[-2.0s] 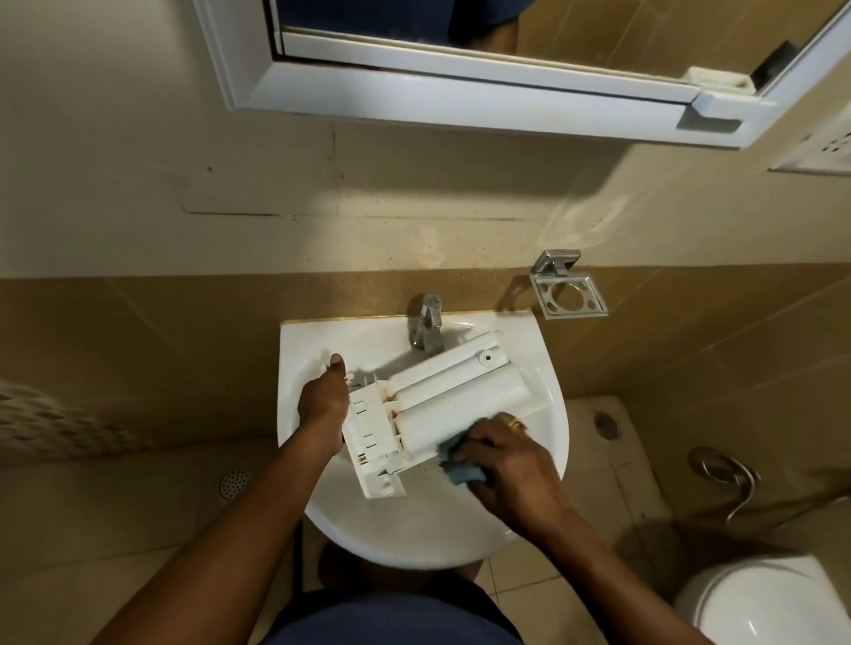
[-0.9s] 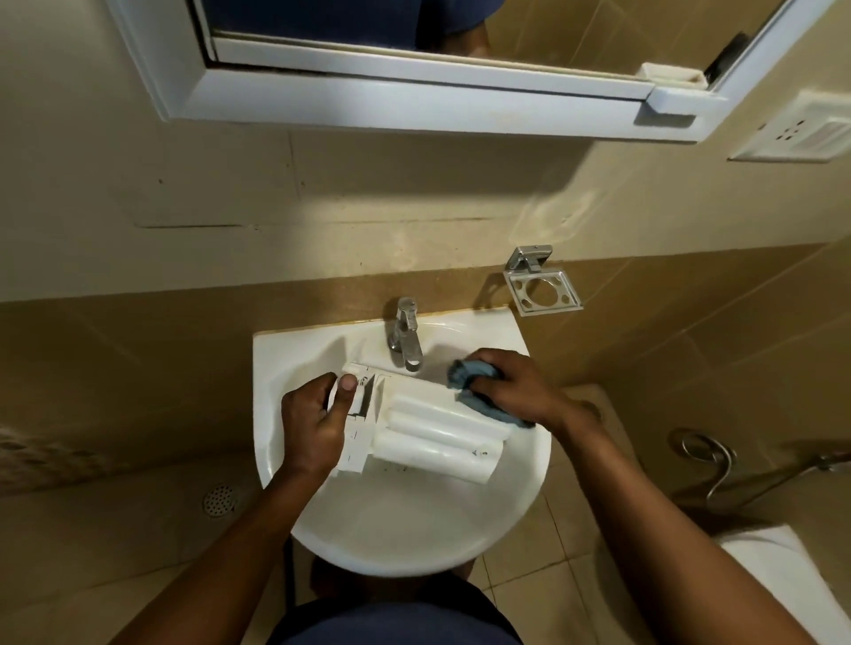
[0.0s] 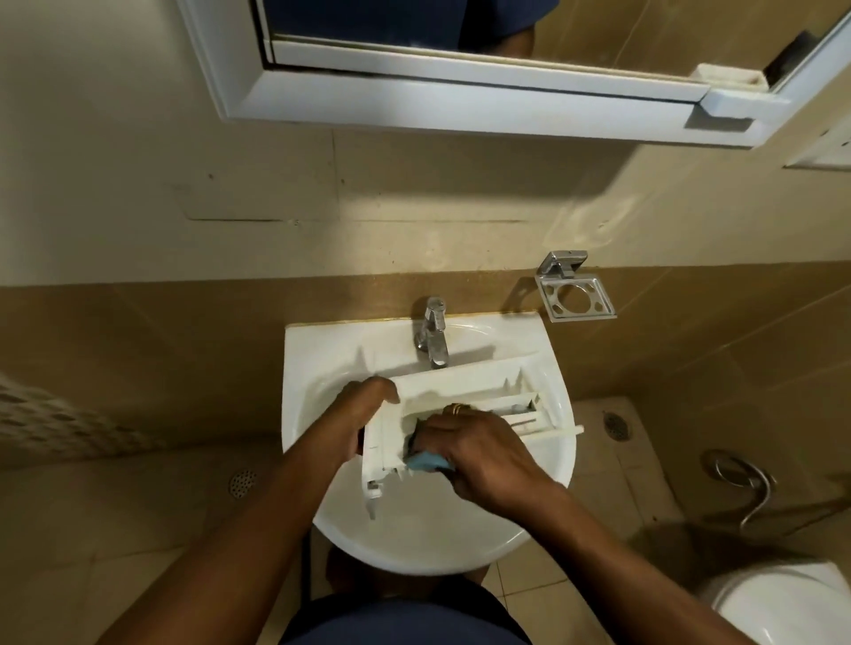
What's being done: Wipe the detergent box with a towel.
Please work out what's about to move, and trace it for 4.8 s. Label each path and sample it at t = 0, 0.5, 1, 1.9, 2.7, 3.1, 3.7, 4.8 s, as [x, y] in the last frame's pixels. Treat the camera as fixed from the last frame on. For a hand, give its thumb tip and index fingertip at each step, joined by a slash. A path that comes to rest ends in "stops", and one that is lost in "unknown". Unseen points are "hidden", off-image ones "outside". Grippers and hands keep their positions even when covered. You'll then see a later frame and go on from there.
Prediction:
white plastic detergent drawer: [452, 412] [448, 415] [439, 433] [439, 436] [439, 437] [442, 433] [461, 428] [462, 438]
blue cloth: [427, 455] [471, 426] [418, 407] [446, 377] [485, 412] [554, 414] [526, 411] [542, 322]
left hand: [404, 391]/[396, 400] [380, 399]/[385, 396] [377, 410]/[374, 409] [380, 385]/[376, 408] [369, 381]/[369, 411] [369, 385]/[369, 416] [411, 384]/[401, 414] [523, 274]/[533, 272]
right hand: [435, 463]/[409, 457] [470, 419]/[456, 413] [425, 412]/[413, 394] [451, 391]/[432, 365] [506, 414]/[487, 408] [572, 408]/[561, 405] [547, 407]/[537, 395] [571, 323]/[559, 320]

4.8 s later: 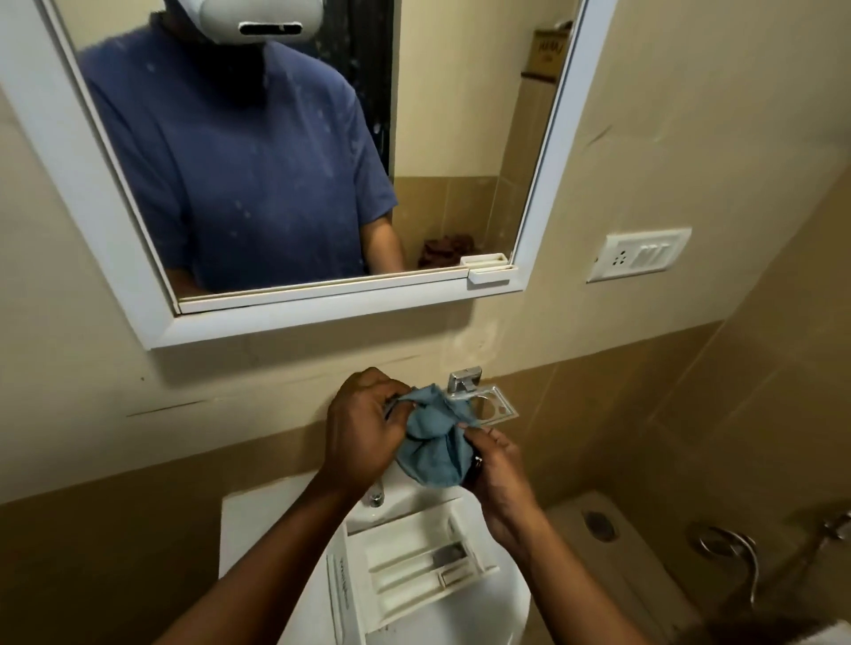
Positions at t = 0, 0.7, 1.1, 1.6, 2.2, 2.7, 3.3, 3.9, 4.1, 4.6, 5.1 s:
blue cloth: [433, 436] [416, 448] [445, 472] [482, 481] [477, 489] [503, 495] [494, 521] [479, 496] [490, 417] [484, 405] [482, 406]
left hand: [404, 401]/[413, 398] [412, 363]/[428, 368] [404, 445]/[389, 419] [452, 446]/[441, 406] [449, 460]/[454, 462] [466, 492]/[472, 447] [461, 471]/[480, 488] [450, 502]/[439, 480] [460, 421]/[439, 402] [450, 417]/[437, 400] [395, 472]/[402, 471]
right hand: [460, 432]/[451, 431] [427, 461]/[412, 439] [463, 451]/[456, 443] [512, 454]/[525, 425] [515, 479]/[514, 478] [539, 517]/[525, 471] [551, 492]/[530, 474] [513, 493]/[512, 481] [522, 413]/[525, 404] [512, 397]/[515, 396] [520, 461]/[513, 467]

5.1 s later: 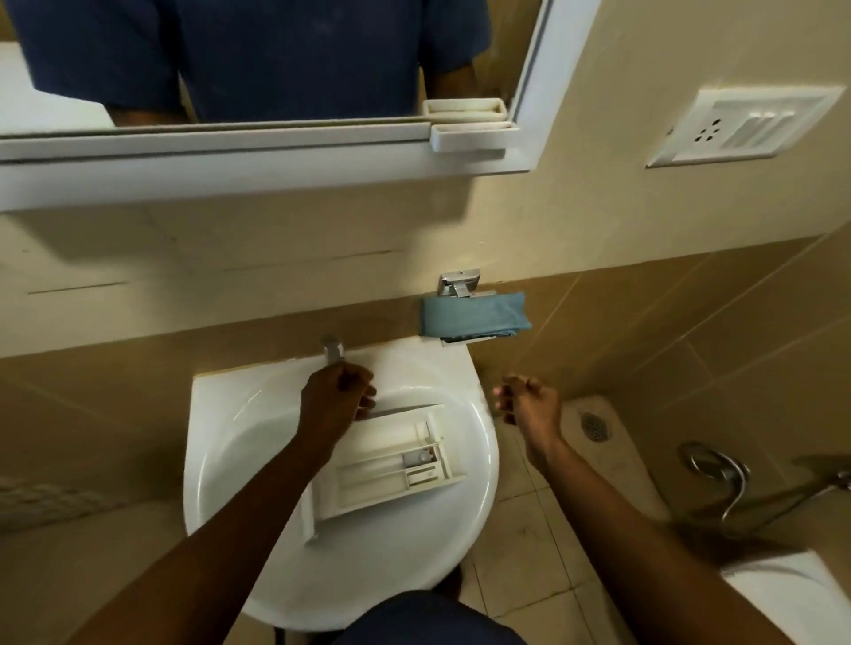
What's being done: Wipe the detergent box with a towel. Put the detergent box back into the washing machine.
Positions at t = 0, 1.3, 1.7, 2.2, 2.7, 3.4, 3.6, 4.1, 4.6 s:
white plastic detergent drawer: [379, 465] [357, 479] outside outside hidden hidden hidden hidden hidden
left hand: [361, 379]/[369, 379] [286, 507]/[281, 540] outside unknown
right hand: [510, 382]/[501, 385] [422, 409]/[414, 410] [305, 492]/[305, 485] outside unknown

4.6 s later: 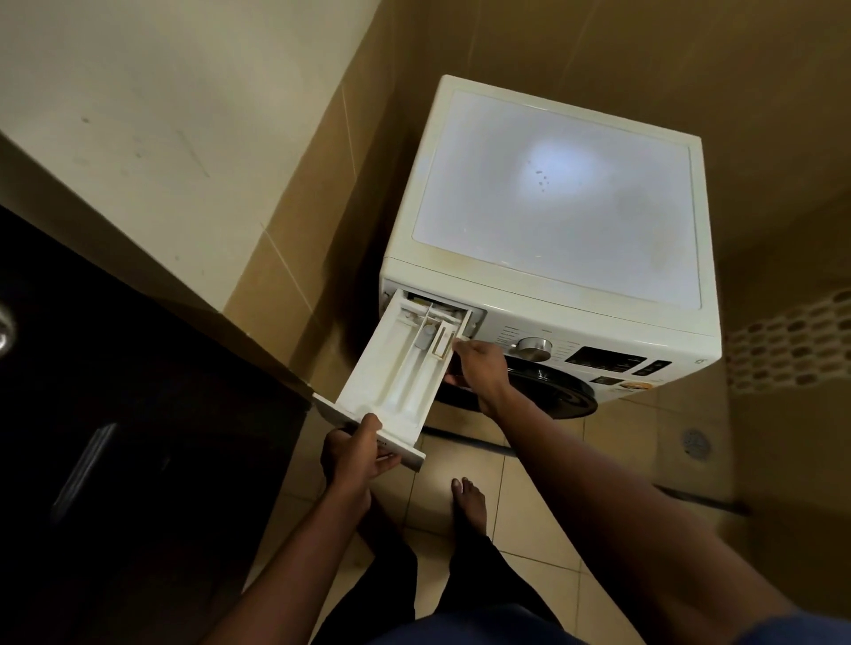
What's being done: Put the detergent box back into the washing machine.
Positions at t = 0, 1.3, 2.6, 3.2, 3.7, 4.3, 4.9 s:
white plastic detergent drawer: [399, 371] [424, 348] [430, 316] [427, 332] [425, 348] [434, 313] [433, 313]
left hand: [377, 425]/[373, 425] [396, 376]/[408, 387] [441, 293]/[435, 306] [433, 341]/[426, 345] [422, 383]/[416, 386] [428, 321]/[424, 317] [435, 305]/[423, 307]
right hand: [457, 346]/[447, 359] [502, 331]/[490, 328] [530, 326]/[499, 301] [524, 330]/[496, 305] [517, 333]/[498, 303] [524, 332]/[499, 303] [526, 332]/[500, 303]

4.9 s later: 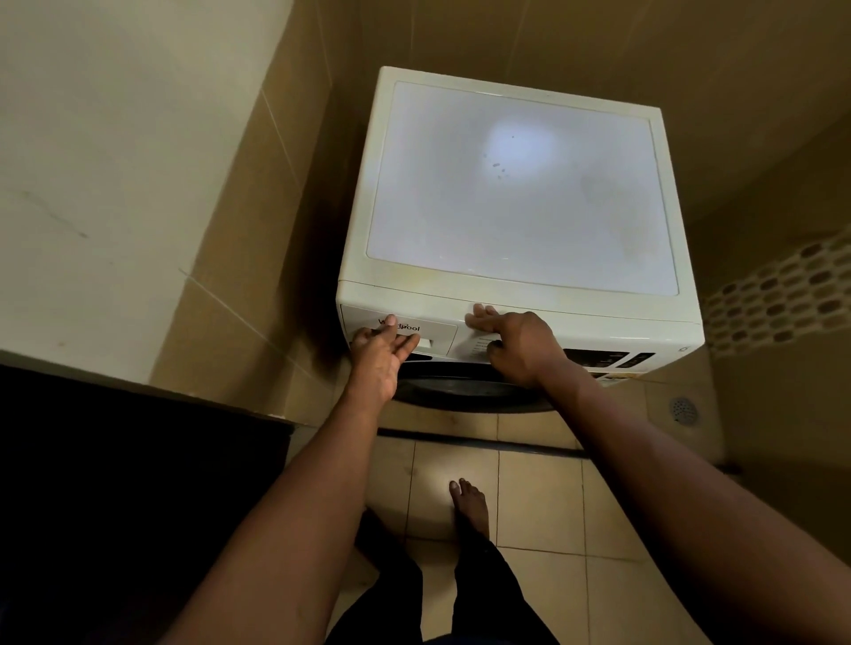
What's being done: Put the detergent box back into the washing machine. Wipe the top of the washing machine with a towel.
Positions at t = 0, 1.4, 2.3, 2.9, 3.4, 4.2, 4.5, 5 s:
white plastic detergent drawer: [402, 331] [397, 349] [398, 325] [391, 325] [391, 325] hidden hidden hidden
left hand: [400, 325]/[388, 328] [391, 376]/[380, 366] [412, 331]/[401, 337] [528, 329]/[519, 286] outside/[835, 263] outside outside outside
right hand: [500, 345]/[469, 315] [497, 349]/[469, 314] [493, 349]/[471, 312] [597, 370]/[622, 309] outside outside outside outside

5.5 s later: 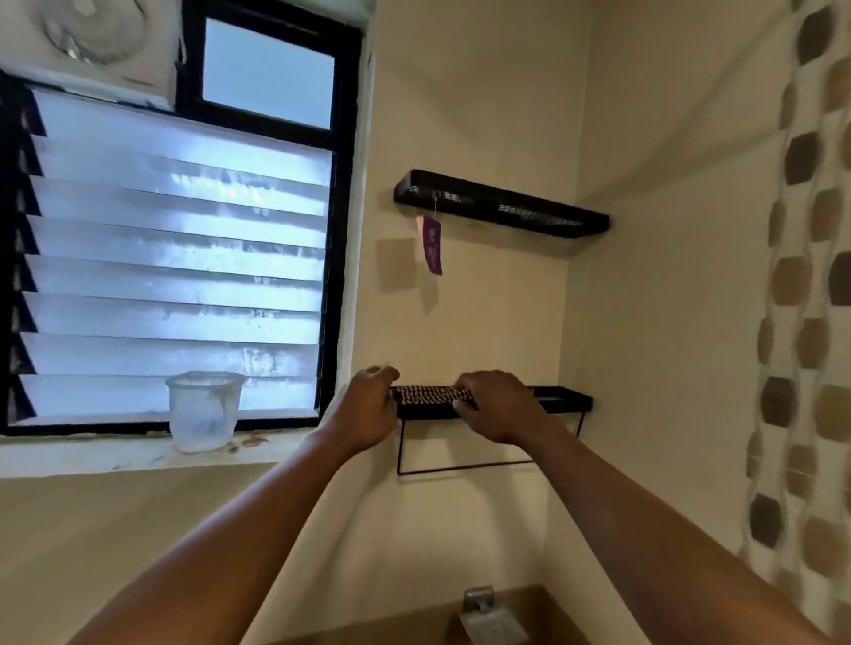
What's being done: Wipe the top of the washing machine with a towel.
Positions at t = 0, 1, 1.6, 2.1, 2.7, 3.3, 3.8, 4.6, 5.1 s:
red and white checkered towel: [433, 395] [471, 332] [472, 503] outside hidden hidden hidden hidden hidden
left hand: [384, 396]/[395, 380] [396, 353]/[410, 346] [495, 530]/[468, 474] outside unknown
right hand: [457, 401]/[464, 394] [499, 316]/[485, 322] [481, 446]/[463, 449] outside unknown

